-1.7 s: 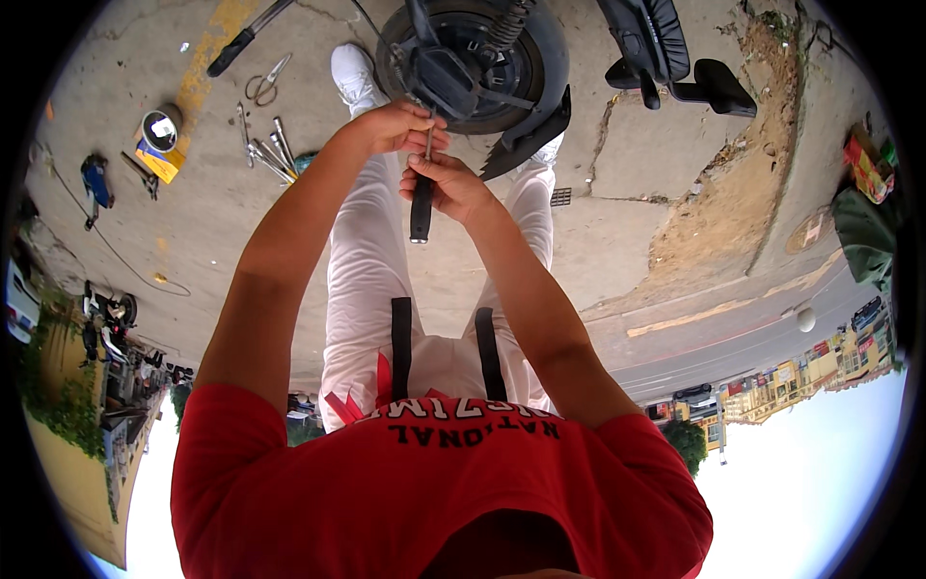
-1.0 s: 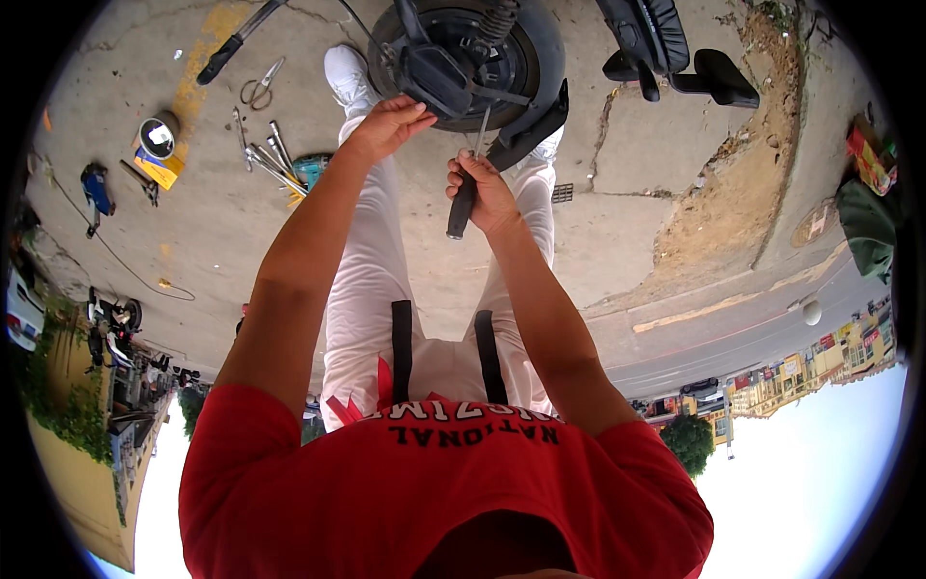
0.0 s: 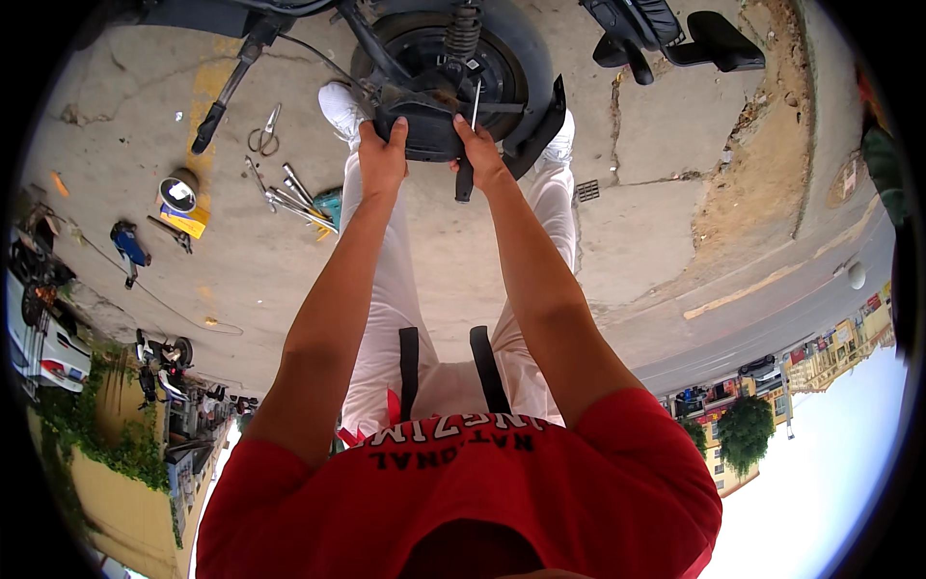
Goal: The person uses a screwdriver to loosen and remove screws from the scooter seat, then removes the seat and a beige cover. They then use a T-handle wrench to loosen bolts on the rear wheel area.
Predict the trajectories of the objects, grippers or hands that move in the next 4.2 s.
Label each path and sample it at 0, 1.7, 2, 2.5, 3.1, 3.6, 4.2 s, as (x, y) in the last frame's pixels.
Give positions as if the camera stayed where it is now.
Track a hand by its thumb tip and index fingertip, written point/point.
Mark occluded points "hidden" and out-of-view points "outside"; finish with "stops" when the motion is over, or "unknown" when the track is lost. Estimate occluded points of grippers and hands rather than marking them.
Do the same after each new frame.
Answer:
black-handled screwdriver: (469, 152) (413, 224) (410, 212) (388, 212) (338, 170) (263, 184) (263, 184)
black plastic swingarm cover: (424, 130) (236, 166) stops
yellow T-handle socket wrench: (313, 219) (313, 219) (313, 219) (318, 231) (304, 254) (306, 274) (444, 279)
left hand: (399, 117)/(387, 124) (326, 206)/(334, 206) (345, 207)/(347, 208) (325, 205)/(320, 207) (313, 230)/(314, 233) (300, 241)/(315, 234) (445, 209)/(465, 214)
right hand: (458, 117)/(453, 132) (411, 209)/(419, 208) (414, 190)/(422, 187) (401, 196)/(410, 191) (346, 165)/(348, 150) (299, 185)/(302, 171) (475, 293)/(480, 284)

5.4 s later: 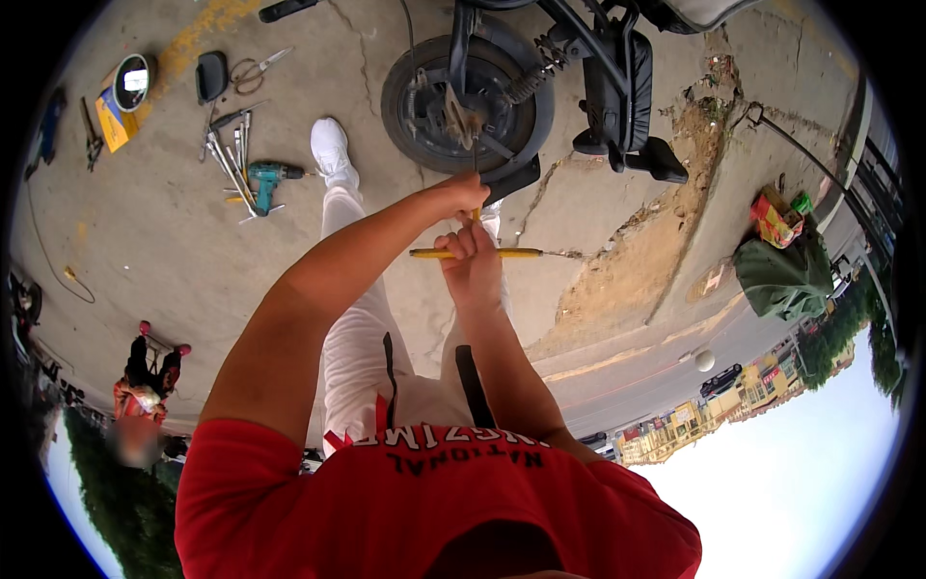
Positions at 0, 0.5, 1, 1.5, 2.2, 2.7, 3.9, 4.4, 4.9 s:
yellow T-handle socket wrench: (476, 214) (477, 218) (485, 208) (493, 198) (478, 191) (478, 185) (458, 193) (491, 197) (497, 202)
left hand: (485, 193)/(475, 203) (488, 192)/(481, 204) (498, 186)/(483, 203) (507, 176)/(497, 195) (575, 199)/(544, 221) (422, 194)/(437, 220) (517, 186)/(528, 163) (472, 205)/(474, 226) (531, 191)/(558, 175)
right hand: (475, 223)/(463, 213) (478, 225)/(466, 215) (488, 215)/(485, 212) (493, 203)/(484, 199) (494, 209)/(478, 201) (491, 220)/(491, 220) (433, 202)/(439, 182) (568, 183)/(552, 180) (412, 252)/(415, 244)

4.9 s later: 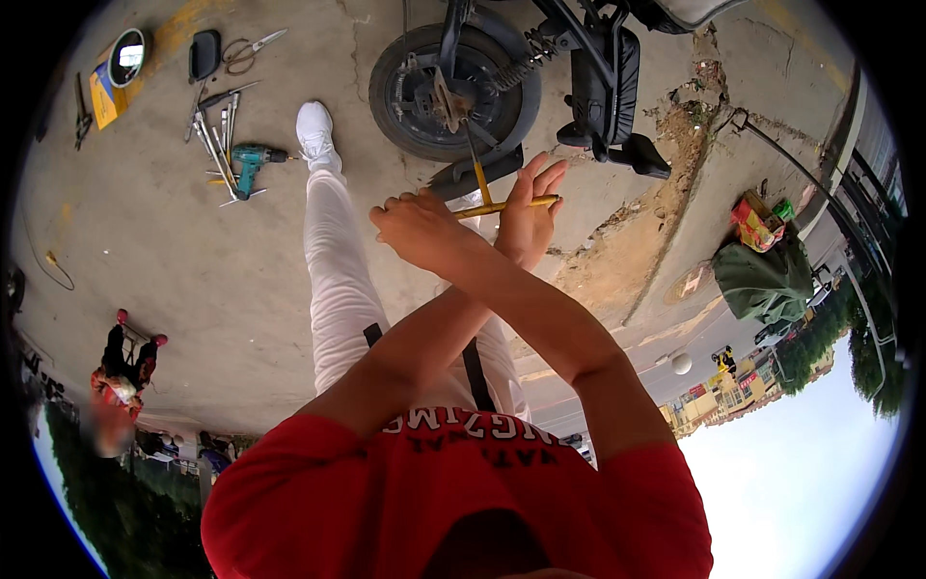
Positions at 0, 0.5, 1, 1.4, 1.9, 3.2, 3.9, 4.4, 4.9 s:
yellow T-handle socket wrench: (482, 179) (471, 175) (479, 189) (476, 190) (478, 198) (476, 191) (468, 196) (461, 194) (444, 189)
left hand: (517, 171)/(543, 159) (526, 208)/(529, 153) (483, 162)/(484, 173) (491, 171)/(483, 186) (496, 179)/(482, 191) (488, 176)/(470, 183) (483, 181)/(466, 186) (468, 182)/(461, 188) (456, 180)/(447, 184)
right hand: (394, 228)/(397, 221) (509, 194)/(502, 193) (522, 193)/(488, 184) (475, 222)/(480, 209) (476, 211)/(452, 211) (459, 234)/(466, 197) (421, 227)/(435, 194) (482, 221)/(485, 214) (379, 276)/(364, 295)

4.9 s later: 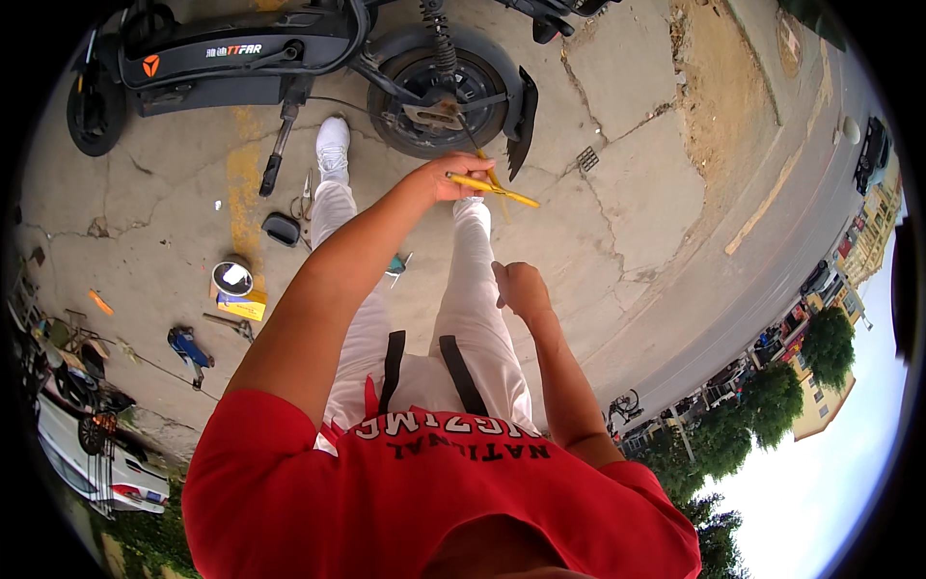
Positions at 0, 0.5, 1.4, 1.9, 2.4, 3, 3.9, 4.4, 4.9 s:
yellow T-handle socket wrench: (489, 172) (489, 175) (479, 177) (461, 180) (467, 182) (464, 217) (448, 182) (461, 157) (460, 147)
left hand: (491, 159)/(488, 167) (488, 160)/(483, 168) (485, 160)/(482, 173) (469, 162)/(464, 176) (475, 169)/(471, 180) (427, 107)/(443, 123) (455, 145)/(451, 161) (547, 163)/(511, 173) (439, 129)/(434, 158)
right hand: (497, 265)/(500, 284) (511, 185)/(508, 175) (490, 193)/(483, 190) (474, 217)/(485, 188) (476, 197)/(468, 191) (470, 239)/(468, 232) (452, 197)/(448, 194) (459, 171)/(453, 172) (452, 182)/(459, 174)

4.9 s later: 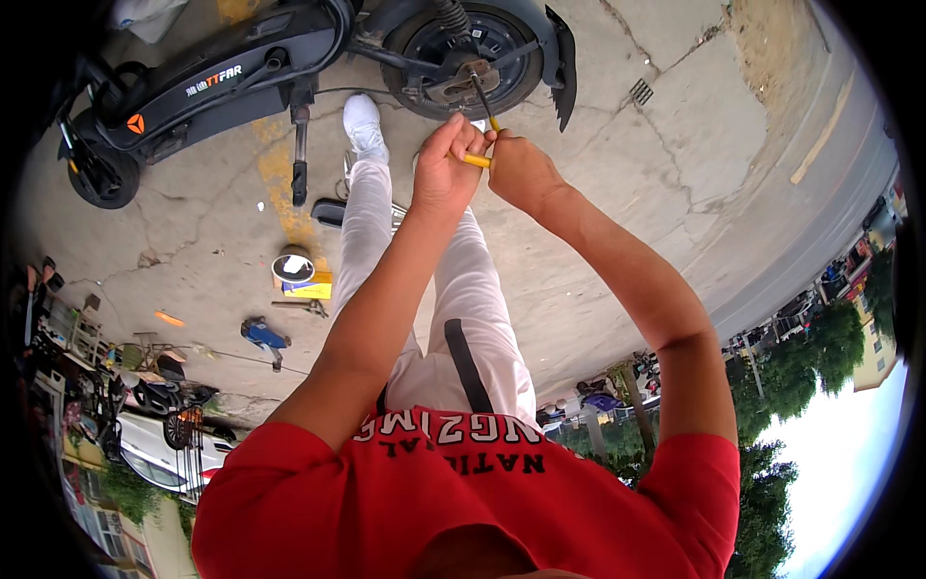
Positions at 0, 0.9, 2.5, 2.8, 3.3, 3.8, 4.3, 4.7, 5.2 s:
yellow T-handle socket wrench: (495, 126) (501, 145) (493, 147) (492, 137) (504, 137) (508, 151) (508, 148) (500, 141) (488, 129)
left hand: (465, 116)/(467, 150) (540, 155)/(509, 147) (415, 148)/(445, 171) (496, 122)/(501, 142) (507, 118)/(506, 135) (511, 129)/(508, 142) (510, 119)/(511, 132) (498, 108)/(503, 124) (460, 98)/(467, 112)
right hand: (496, 161)/(502, 150) (508, 136)/(496, 131) (478, 163)/(468, 151) (515, 176)/(493, 147) (440, 206)/(438, 197) (505, 217)/(498, 181) (477, 223)/(468, 171) (582, 155)/(591, 169) (492, 116)/(480, 133)

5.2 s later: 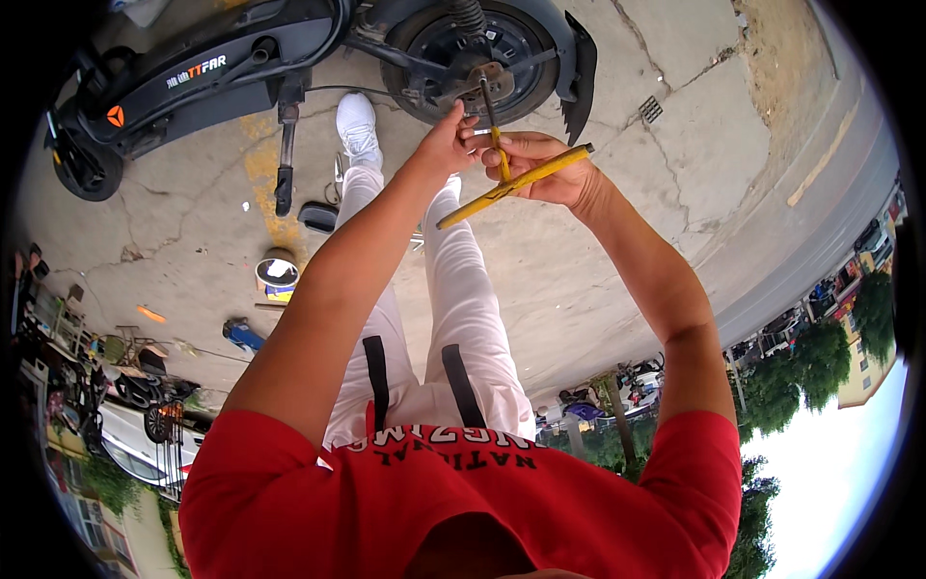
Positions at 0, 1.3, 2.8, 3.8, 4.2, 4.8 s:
yellow T-handle socket wrench: (498, 146) (458, 231) (474, 189) (476, 172) (476, 169) (480, 178)
left hand: (463, 104)/(470, 120) (332, 207)/(338, 212) (480, 160)/(483, 171) (580, 194)/(545, 212) (450, 177)/(456, 202) (483, 156)/(481, 171)
right hand: (504, 131)/(488, 150) (457, 246)/(479, 242) (476, 212)/(462, 213) (474, 191)/(466, 177) (496, 231)/(488, 181) (490, 182)/(478, 178)

